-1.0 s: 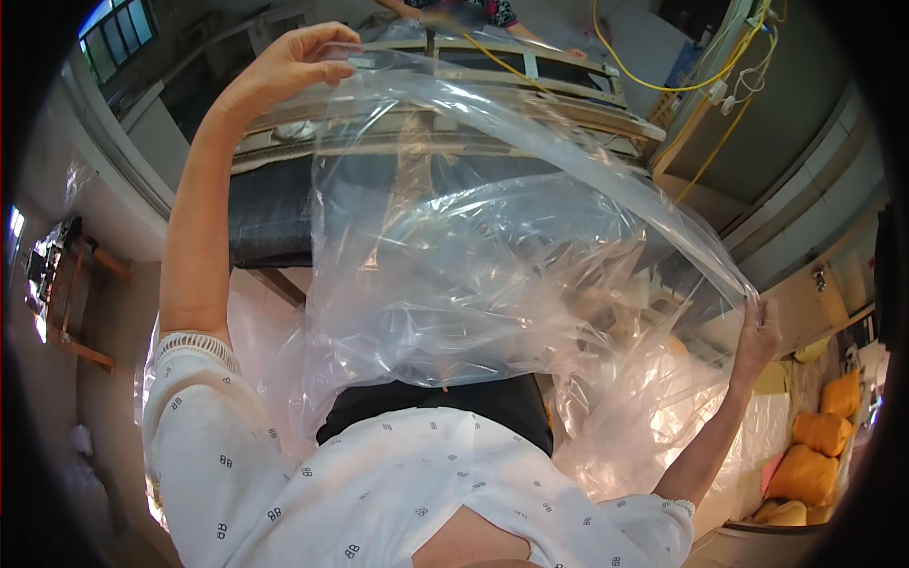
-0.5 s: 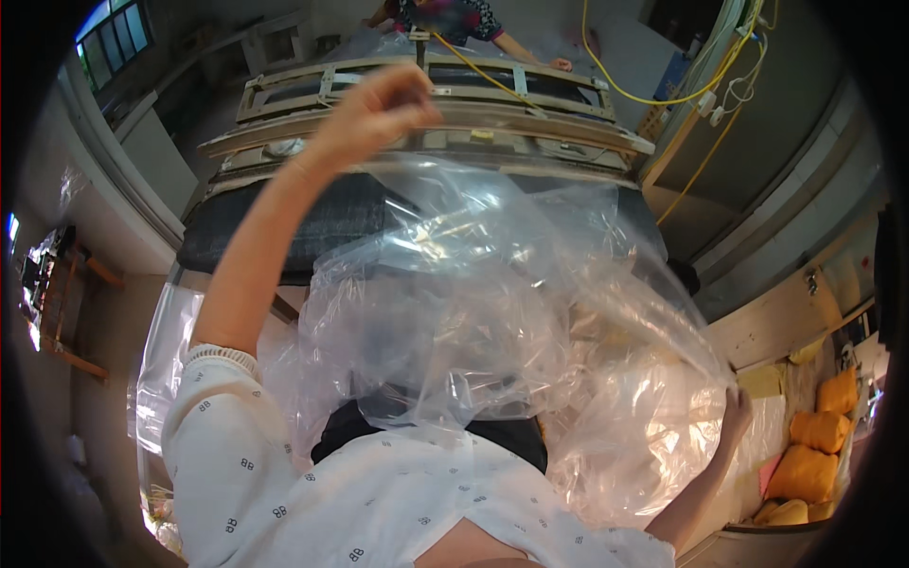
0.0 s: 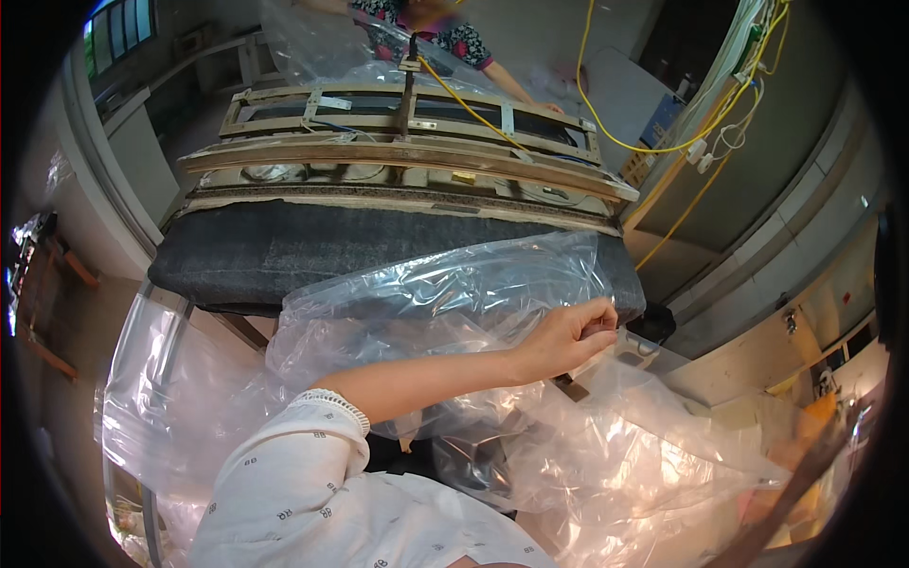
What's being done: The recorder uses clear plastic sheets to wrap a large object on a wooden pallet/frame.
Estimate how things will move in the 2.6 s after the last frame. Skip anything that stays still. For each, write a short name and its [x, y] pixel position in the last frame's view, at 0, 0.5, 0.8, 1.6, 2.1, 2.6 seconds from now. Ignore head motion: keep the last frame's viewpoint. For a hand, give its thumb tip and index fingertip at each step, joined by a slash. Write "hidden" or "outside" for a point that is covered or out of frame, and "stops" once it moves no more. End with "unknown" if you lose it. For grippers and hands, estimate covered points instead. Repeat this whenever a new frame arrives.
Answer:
large clear plastic sheet: [504, 372] [470, 346] [449, 346] [444, 344] [470, 339] [513, 343]
left hand: [614, 344]/[610, 339] [389, 262]/[384, 248] [310, 307]/[307, 307] [479, 242]/[495, 215] [524, 235]/[520, 230] [576, 226]/[579, 232]
right hand: [830, 409]/[863, 403] [577, 363]/[573, 359] [525, 356]/[517, 356] [499, 385]/[494, 386] [537, 404]/[534, 403] [582, 407]/[577, 411]

